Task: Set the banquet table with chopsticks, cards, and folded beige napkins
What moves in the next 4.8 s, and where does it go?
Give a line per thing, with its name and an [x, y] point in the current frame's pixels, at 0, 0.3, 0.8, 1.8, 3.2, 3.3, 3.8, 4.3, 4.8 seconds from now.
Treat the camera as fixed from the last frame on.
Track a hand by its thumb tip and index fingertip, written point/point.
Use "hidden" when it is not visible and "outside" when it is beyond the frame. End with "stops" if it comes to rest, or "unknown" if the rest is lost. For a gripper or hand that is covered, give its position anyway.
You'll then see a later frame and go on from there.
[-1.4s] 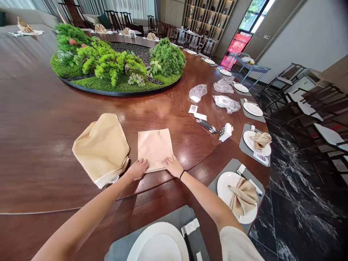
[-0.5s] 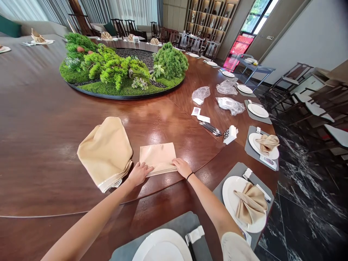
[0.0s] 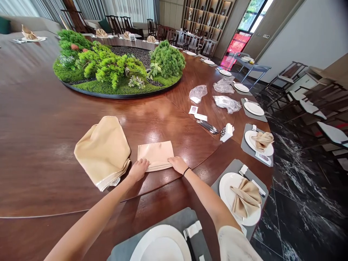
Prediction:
beige cloth napkin: [156, 156] [156, 168] [156, 166] [158, 171] [152, 180] [152, 179] [147, 179] [149, 177] [150, 179]
left hand: [143, 170]/[148, 166] [139, 175]/[140, 173] [140, 172]/[147, 168] unknown
right hand: [171, 164]/[168, 163] [175, 169]/[174, 168] [173, 164]/[169, 163] [174, 162]/[172, 161] [158, 180]/[155, 183] [158, 180]/[155, 182] [151, 175]/[152, 176] [154, 172]/[153, 176] [171, 190]/[170, 185]

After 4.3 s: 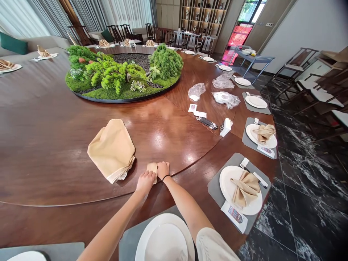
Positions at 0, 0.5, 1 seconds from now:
beige cloth napkin: [152, 171] [154, 173] [166, 221]
left hand: [153, 178]/[155, 178] [154, 176]/[148, 172] [168, 227]/[176, 222]
right hand: [157, 167]/[156, 170] [173, 182]/[171, 177] [167, 237]/[173, 223]

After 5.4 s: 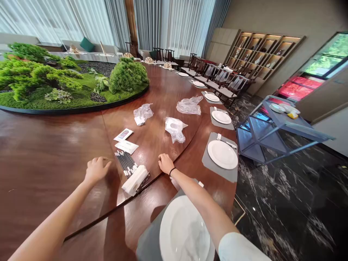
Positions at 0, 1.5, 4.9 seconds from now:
white printed card packet: [127, 146] outside outside
white printed card packet: [123, 135] [187, 147] [227, 174]
left hand: [109, 160]/[105, 159] outside [230, 186]/[221, 179]
right hand: [159, 161]/[157, 157] [187, 154]/[185, 152] [228, 177]/[231, 181]

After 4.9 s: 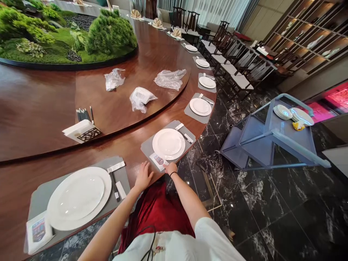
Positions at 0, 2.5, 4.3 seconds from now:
white printed card packet: hidden [153, 133] [202, 118]
left hand: [151, 171]/[148, 163] [168, 118]/[163, 119] [172, 93]/[169, 96]
right hand: [164, 165]/[166, 169] [181, 123]/[180, 122] [184, 105]/[179, 104]

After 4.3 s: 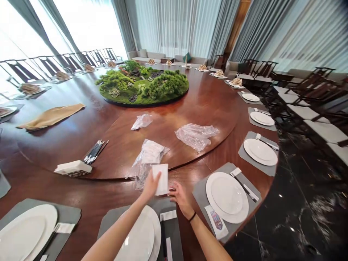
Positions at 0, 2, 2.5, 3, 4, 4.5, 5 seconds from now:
white printed card packet: [160, 179] [177, 150] stops
bunch of white card packets: hidden hidden [133, 159] [165, 152] [211, 110] stops
clear plastic bag of packets: [147, 159] [148, 158] [175, 144] [197, 133] [211, 99] stops
large round wooden turntable: [142, 109] [142, 109] [142, 109] [142, 109] [149, 106] [152, 107] [153, 108]
right hand: [176, 194]/[175, 186] [156, 157]/[156, 148] unknown

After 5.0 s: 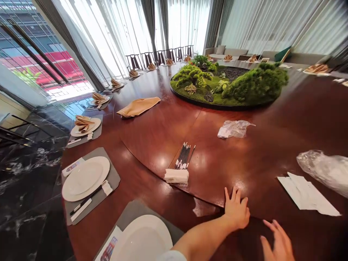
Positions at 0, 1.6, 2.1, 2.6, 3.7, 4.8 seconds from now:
beige cloth napkin: [139, 107] hidden [148, 126] [149, 126] [144, 134] hidden
large round wooden turntable: [226, 113] [190, 99] [194, 102] stops
right hand: [267, 238]/[268, 222] [199, 195]/[200, 181] [218, 203]/[217, 189] [247, 212]/[243, 195] [178, 160]/[192, 148] unknown

